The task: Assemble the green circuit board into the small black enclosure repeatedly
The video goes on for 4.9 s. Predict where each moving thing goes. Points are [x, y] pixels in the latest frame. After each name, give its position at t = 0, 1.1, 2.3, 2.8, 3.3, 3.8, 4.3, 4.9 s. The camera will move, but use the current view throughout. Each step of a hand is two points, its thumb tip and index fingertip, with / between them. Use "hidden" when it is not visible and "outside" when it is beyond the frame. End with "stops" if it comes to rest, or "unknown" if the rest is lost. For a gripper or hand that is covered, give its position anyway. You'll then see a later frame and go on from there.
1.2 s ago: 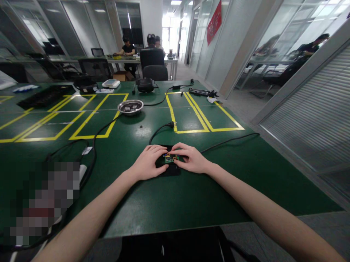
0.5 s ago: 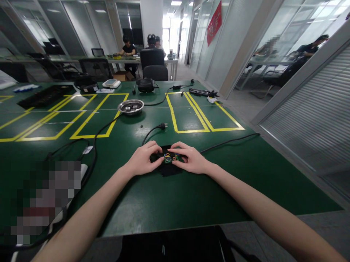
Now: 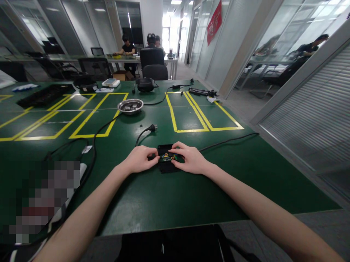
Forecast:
green circuit board with power cord: [168, 157] [169, 157] [169, 166] [169, 166] [169, 160] [168, 159] [167, 156] [168, 160]
black enclosure base: [168, 168] [168, 168] [168, 168] [170, 170] [169, 165] [168, 164] [167, 159] [168, 163]
black enclosure lid: [165, 148] [165, 148] [165, 148] [165, 148] [165, 148] [165, 148] [165, 147] [169, 155]
left hand: [158, 158]/[155, 161] [159, 154]/[149, 159] [158, 166]/[155, 168] [160, 167]/[154, 169] [158, 161]/[156, 163] [158, 159]/[155, 162] [163, 163]/[163, 142] [164, 164]/[164, 156]
right hand: [172, 162]/[167, 154] [179, 152]/[190, 160] [179, 164]/[183, 167] [176, 164]/[183, 167] [177, 156]/[181, 161] [175, 158]/[180, 159] [173, 154]/[169, 145] [174, 157]/[171, 154]

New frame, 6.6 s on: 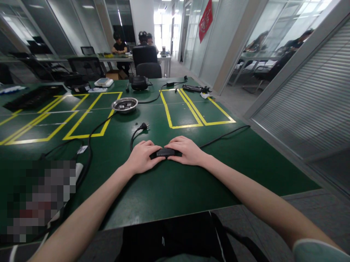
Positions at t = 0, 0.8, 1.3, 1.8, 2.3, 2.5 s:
black enclosure base: [166, 156] [168, 154] [167, 155] [186, 127] [207, 122] [215, 120]
black enclosure lid: [166, 152] [167, 150] [167, 151] [186, 124] [208, 119] [215, 117]
left hand: [164, 157]/[163, 151] [165, 156]/[162, 151] [164, 158]/[165, 152] [164, 156]/[168, 141] [166, 160]/[170, 154] [166, 160]/[170, 154]
right hand: [168, 157]/[164, 150] [167, 156]/[166, 148] [168, 157]/[165, 149] [187, 126]/[186, 126] [208, 120]/[210, 121] [215, 119]/[217, 120]

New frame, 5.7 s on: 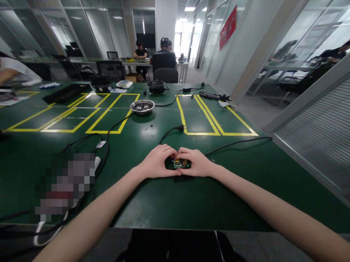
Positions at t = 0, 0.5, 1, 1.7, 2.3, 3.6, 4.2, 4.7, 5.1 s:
green circuit board with power cord: [181, 163] [181, 162] [181, 164] [177, 156] [177, 153] [177, 165] [177, 165] [177, 165] [174, 166]
black enclosure base: [181, 173] [186, 172] [186, 172] [186, 172] [186, 172] [179, 169] [178, 169] [178, 169] [175, 168]
black enclosure lid: [176, 156] [176, 154] [176, 148] [177, 147] [175, 147] [175, 147] [175, 147] [176, 154] [175, 159]
left hand: [180, 172]/[176, 159] [177, 171]/[180, 154] [177, 171]/[180, 152] [175, 161]/[179, 149] [169, 148]/[162, 154] [170, 155]/[161, 163] [172, 155]/[171, 151] [176, 171]/[181, 151] [176, 170]/[179, 154]
right hand: [176, 169]/[172, 161] [191, 152]/[194, 153] [187, 162]/[198, 162] [182, 156]/[184, 158] [182, 152]/[184, 155] [182, 156]/[187, 161] [182, 154]/[177, 146] [179, 154]/[178, 152] [179, 164]/[186, 165]

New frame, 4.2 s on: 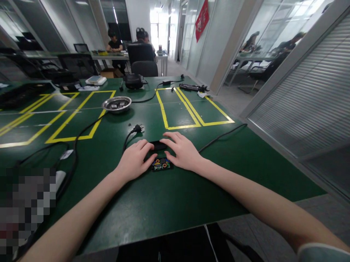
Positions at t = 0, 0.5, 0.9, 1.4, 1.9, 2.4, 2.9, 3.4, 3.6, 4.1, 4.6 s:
black enclosure base: [162, 169] [162, 169] [159, 168] [160, 168] [160, 166] [159, 166] [160, 167] [160, 160] [160, 160] [161, 157] [166, 159]
black enclosure lid: [158, 146] [159, 153] [159, 159] [160, 162] [160, 161] [159, 161] [160, 161] [160, 157] [160, 156] [161, 152] [166, 155]
left hand: [155, 154]/[154, 151] [161, 171]/[163, 149] [161, 170]/[162, 153] [162, 173]/[162, 161] [160, 171]/[160, 157] [159, 170]/[159, 160] [159, 170]/[156, 162] [159, 163]/[157, 155] [159, 162]/[158, 152] [158, 156]/[154, 153] [163, 163]/[164, 150]
right hand: [165, 152]/[159, 144] [162, 153]/[161, 150] [163, 163]/[170, 163] [162, 169]/[166, 163] [164, 166]/[166, 162] [161, 168]/[166, 165] [161, 170]/[163, 162] [161, 163]/[160, 155] [163, 162]/[158, 153] [162, 158]/[160, 151] [164, 143]/[173, 158]

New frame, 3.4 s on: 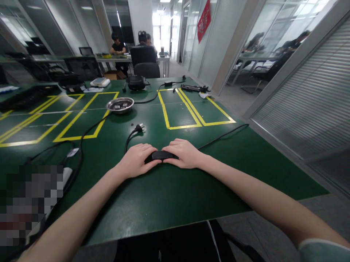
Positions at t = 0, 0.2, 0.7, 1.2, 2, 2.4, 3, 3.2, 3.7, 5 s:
black enclosure base: [161, 159] [161, 158] [163, 155] [167, 158] [215, 110] [209, 118] [221, 117] [219, 120] [215, 124] [207, 123]
black enclosure lid: [161, 155] [161, 154] [163, 151] [167, 153] [216, 107] [210, 116] [222, 115] [219, 118] [227, 117] [213, 118]
left hand: [161, 161]/[159, 154] [161, 160]/[160, 151] [160, 154]/[156, 151] [164, 161]/[165, 149] [161, 158]/[166, 154] [162, 158]/[165, 156] stops
right hand: [162, 161]/[162, 154] [164, 160]/[160, 151] [164, 157]/[161, 149] [166, 142]/[175, 157] [211, 110]/[214, 108] [207, 120]/[209, 118] [217, 119]/[225, 113] [215, 120]/[221, 116] [224, 115]/[226, 116] [207, 122]/[211, 120]

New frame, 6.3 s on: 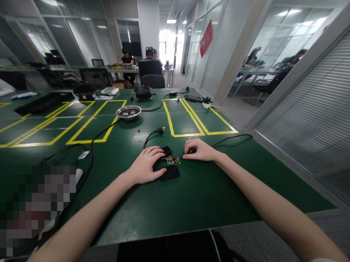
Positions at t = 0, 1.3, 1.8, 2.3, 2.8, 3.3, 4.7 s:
green circuit board with power cord: [173, 161] [164, 160] [164, 169] [164, 166] [164, 162] [163, 162] hidden
black enclosure base: [170, 174] [165, 173] [165, 173] [165, 170] [164, 166] stops
black enclosure lid: [166, 151] [163, 152] [163, 152] [163, 152] [163, 152] [163, 151] [165, 161]
left hand: [164, 170]/[167, 157] [156, 151]/[150, 158] [156, 157]/[144, 167] [156, 155]/[146, 166] [157, 153]/[149, 164] [158, 154]/[155, 152] [162, 170]/[162, 160]
right hand: [182, 158]/[188, 157] [171, 156]/[178, 159] [173, 162]/[181, 165] [173, 159]/[182, 164] [172, 159]/[177, 164] [172, 156]/[166, 148] [169, 168]/[164, 162]

